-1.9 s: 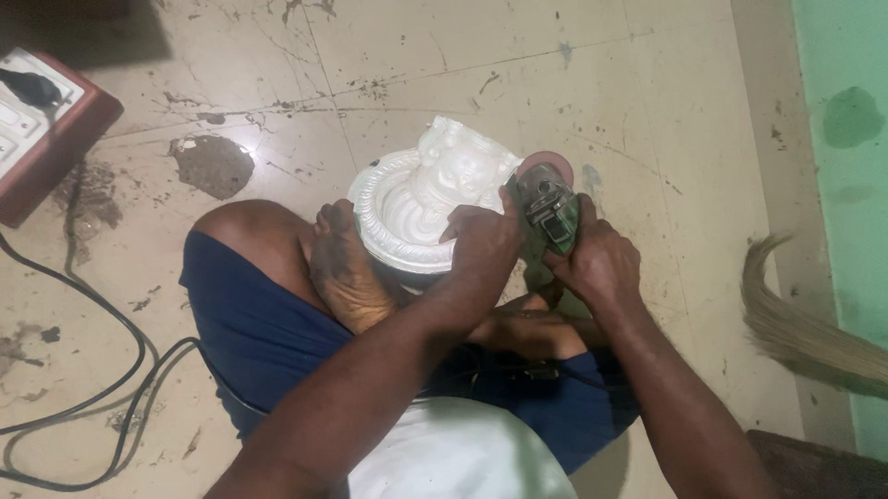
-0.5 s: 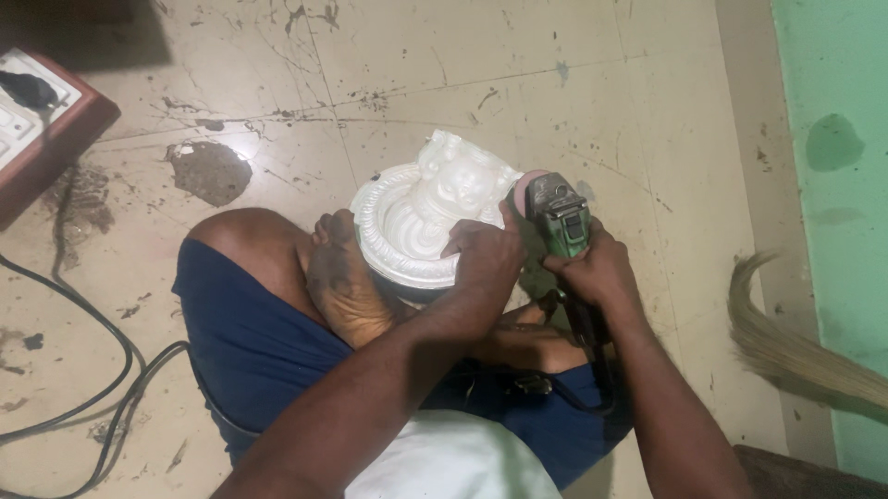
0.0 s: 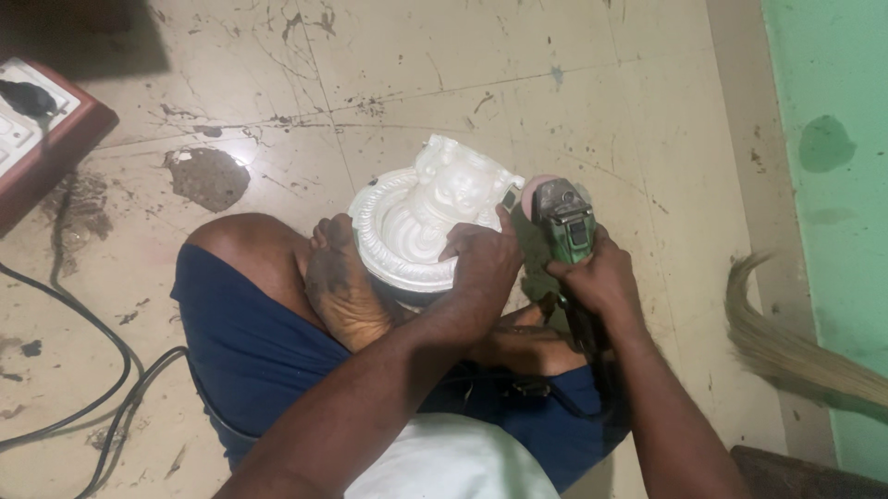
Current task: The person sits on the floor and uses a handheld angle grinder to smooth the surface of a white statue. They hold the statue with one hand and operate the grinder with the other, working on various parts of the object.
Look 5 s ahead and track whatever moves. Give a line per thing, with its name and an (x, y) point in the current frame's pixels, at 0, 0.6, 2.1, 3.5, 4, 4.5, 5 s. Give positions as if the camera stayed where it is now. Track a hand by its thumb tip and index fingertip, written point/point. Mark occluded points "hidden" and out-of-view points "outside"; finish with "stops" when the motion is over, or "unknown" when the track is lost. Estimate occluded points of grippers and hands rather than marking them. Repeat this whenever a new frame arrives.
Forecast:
white statue: (430, 212) (431, 212) (449, 201) (431, 201) stops
green angle grinder: (569, 237) (568, 238) (603, 242) (571, 226) (573, 229) (572, 229) (576, 238)
left hand: (488, 260)/(496, 200) (484, 256)/(496, 201) (431, 188)/(457, 162) (427, 181)/(420, 169) stops
right hand: (550, 265)/(582, 230) (555, 251)/(567, 227) (585, 237)/(590, 220) (561, 240)/(568, 209) (558, 245)/(565, 210) (557, 250)/(566, 217) (560, 258)/(572, 223)

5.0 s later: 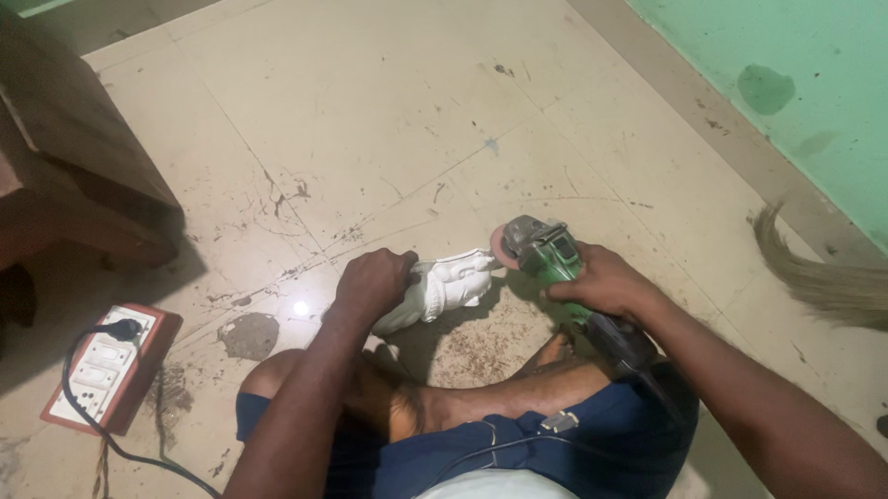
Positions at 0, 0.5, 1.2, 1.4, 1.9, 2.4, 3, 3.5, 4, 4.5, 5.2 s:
white statue: (423, 291) (426, 291) (424, 291) (424, 290) (424, 292) (427, 290) (429, 286) (426, 271) (411, 273) (429, 280) (439, 286)
green angle grinder: (561, 272) (559, 272) (562, 268) (551, 266) (551, 269) (564, 262) (568, 265) (608, 355) (611, 359) (603, 359) (584, 339)
left hand: (416, 277)/(407, 269) (416, 278)/(406, 271) (416, 278)/(406, 269) (416, 277)/(406, 269) (417, 277)/(406, 269) (415, 279)/(406, 269) (414, 273)/(407, 262) (409, 248)/(395, 231) (394, 244)/(383, 227) (409, 254)/(396, 239) (419, 268)/(413, 264)
right hand: (551, 296)/(554, 259) (551, 297)/(551, 259) (552, 291)/(553, 258) (547, 293)/(549, 259) (544, 293)/(547, 256) (554, 284)/(558, 254) (558, 283)/(555, 265) (607, 347)/(594, 340) (608, 351)/(592, 346) (599, 353)/(584, 350) (578, 337)/(566, 331)

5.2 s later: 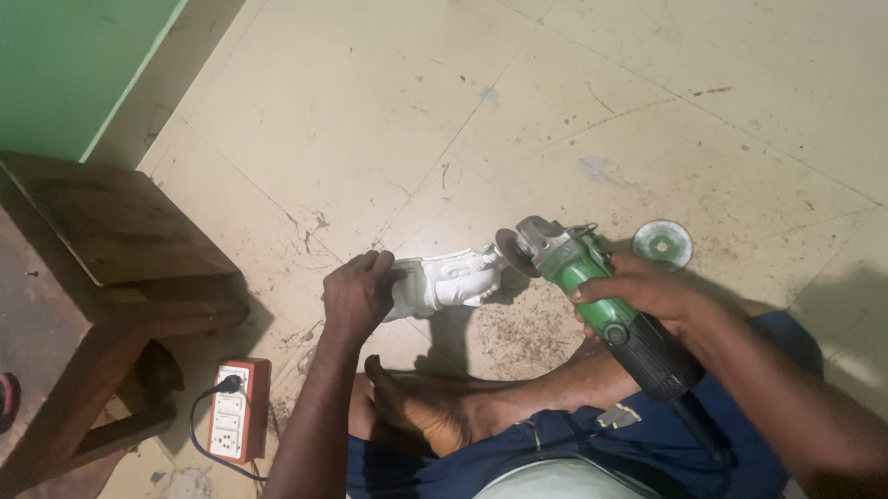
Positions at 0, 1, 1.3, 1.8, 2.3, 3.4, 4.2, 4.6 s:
white statue: (425, 283) (422, 282) (412, 274) (429, 268) (432, 265) (441, 267) (441, 273) (449, 275)
green angle grinder: (590, 291) (615, 293) (604, 282) (570, 265) (574, 263) (572, 272) (592, 280) (581, 277)
left hand: (399, 273)/(387, 273) (384, 278)/(373, 271) (387, 271)/(381, 258) (399, 246)/(400, 253) (405, 247)/(407, 255) (414, 253)/(414, 264) (413, 267)/(410, 273) (416, 273)/(416, 278)
right hand: (575, 295)/(573, 285) (599, 304)/(594, 296) (595, 298)/(588, 289) (553, 274)/(556, 266) (558, 272)/(557, 270) (554, 282)/(559, 283) (579, 289)/(584, 292) (563, 287)/(565, 288)

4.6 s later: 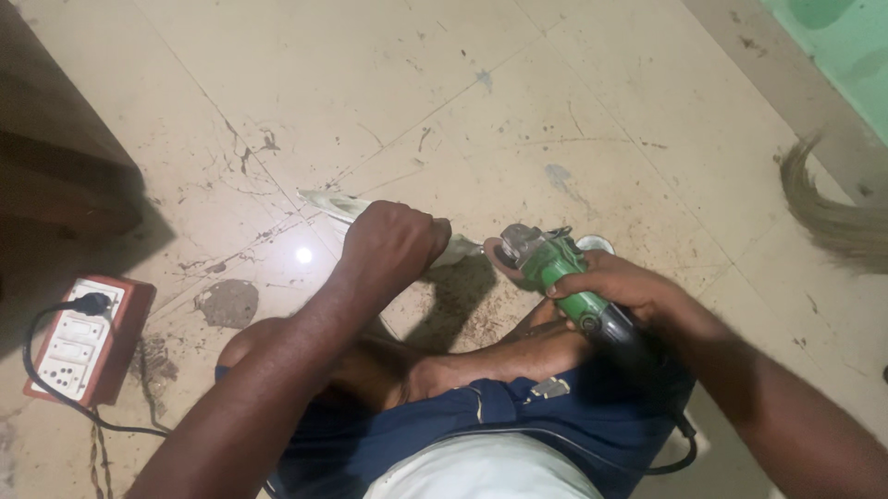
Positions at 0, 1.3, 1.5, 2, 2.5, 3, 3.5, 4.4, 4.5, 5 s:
white statue: (452, 249) (410, 210) (410, 211) (419, 210) (432, 196) (418, 166) (393, 254) (396, 256) (396, 255) (404, 252)
green angle grinder: (570, 287) (635, 297) (632, 297) (639, 295) (636, 300) (640, 297) (569, 300) (533, 284) (531, 286) (538, 281)
left hand: (419, 236)/(417, 242) (370, 232)/(373, 232) (367, 238)/(373, 235) (377, 236)/(373, 226) (388, 201)/(379, 192) (354, 172)/(355, 165) (357, 210)/(353, 201) (348, 218)/(365, 210) (354, 214)/(366, 207) (370, 214)/(370, 206)
right hand: (555, 292)/(548, 294) (639, 300)/(613, 270) (635, 299)/(611, 268) (643, 299)/(614, 271) (639, 299)/(611, 270) (639, 304)/(613, 276) (570, 313)/(549, 288) (520, 299)/(500, 276) stops

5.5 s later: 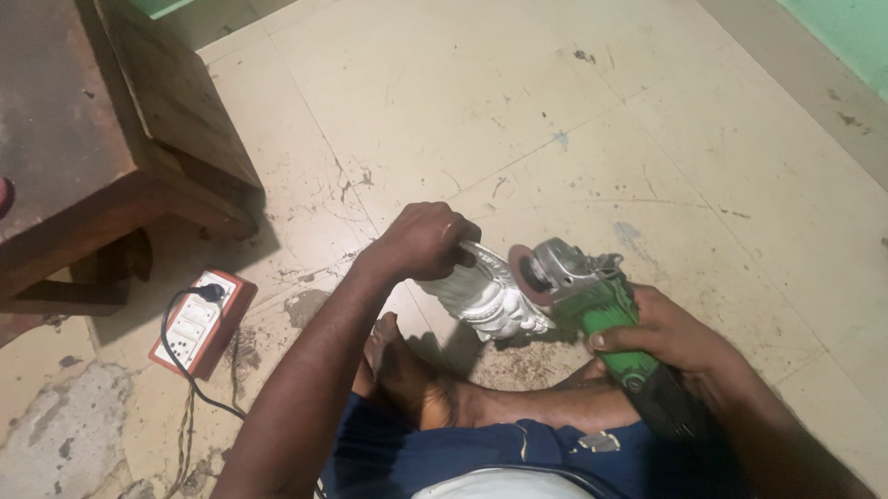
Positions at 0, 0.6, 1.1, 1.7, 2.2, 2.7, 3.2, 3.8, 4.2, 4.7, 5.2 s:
white statue: (481, 292) (485, 297) (485, 301) (483, 298) (478, 268) (464, 244) (445, 253) (441, 262) (435, 268) (463, 229) (482, 246)
green angle grinder: (608, 323) (616, 337) (617, 343) (617, 351) (686, 362) (677, 358) (666, 347) (667, 342) (667, 346) (669, 348) (674, 351)
left hand: (466, 259)/(468, 248) (456, 258)/(464, 249) (456, 264)/(462, 260) (457, 261)/(456, 257) (445, 232)/(453, 220) (429, 218)/(439, 191) (392, 226)/(397, 210) (378, 240)/(380, 233) (365, 226)/(365, 234) (424, 266)/(436, 267) (451, 315)/(470, 311)
right hand: (594, 344)/(584, 314) (605, 357)/(591, 331) (606, 362)/(590, 337) (612, 365)/(602, 341) (683, 368)/(657, 359) (676, 359)/(646, 336) (668, 349)/(638, 324) (665, 341)/(637, 317) (666, 343)/(644, 327) (668, 349)/(642, 336) (671, 355)/(648, 323)

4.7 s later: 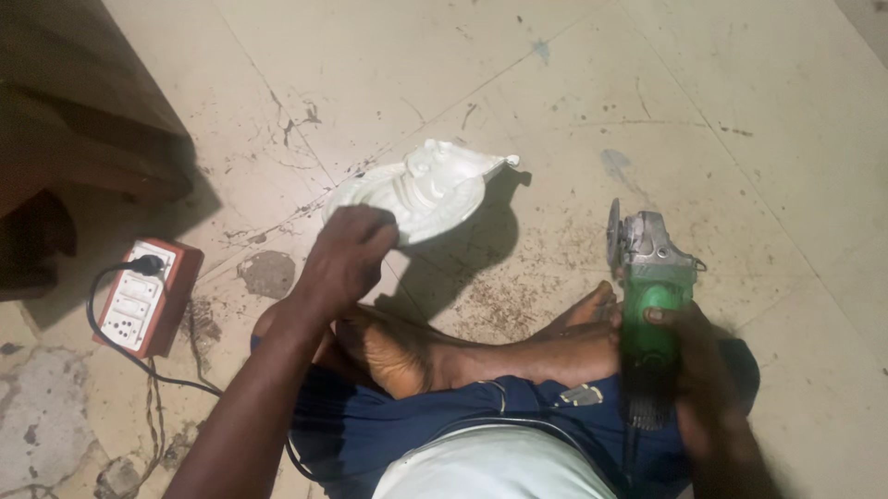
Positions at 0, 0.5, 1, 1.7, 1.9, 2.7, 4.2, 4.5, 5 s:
white statue: (420, 194) (450, 205) (471, 223) (462, 204) (460, 212) (464, 214) (442, 243) stops
green angle grinder: (653, 308) (659, 311) (660, 311) (659, 319) (658, 318) (645, 311) (580, 236) (531, 215) (508, 203)
left hand: (380, 241)/(393, 241) (422, 284)/(442, 278) (442, 238)/(449, 209) (462, 223)/(427, 155) (459, 219)/(447, 154) (456, 215)/(429, 174) (413, 256)/(403, 261) stops
right hand: (652, 311)/(626, 293) (656, 318)/(632, 279) (654, 328)/(630, 292) (651, 327)/(632, 295) (650, 324)/(630, 296) (636, 317)/(623, 296) (547, 266)/(590, 216) (502, 244)/(544, 188) (482, 234)/(517, 179)

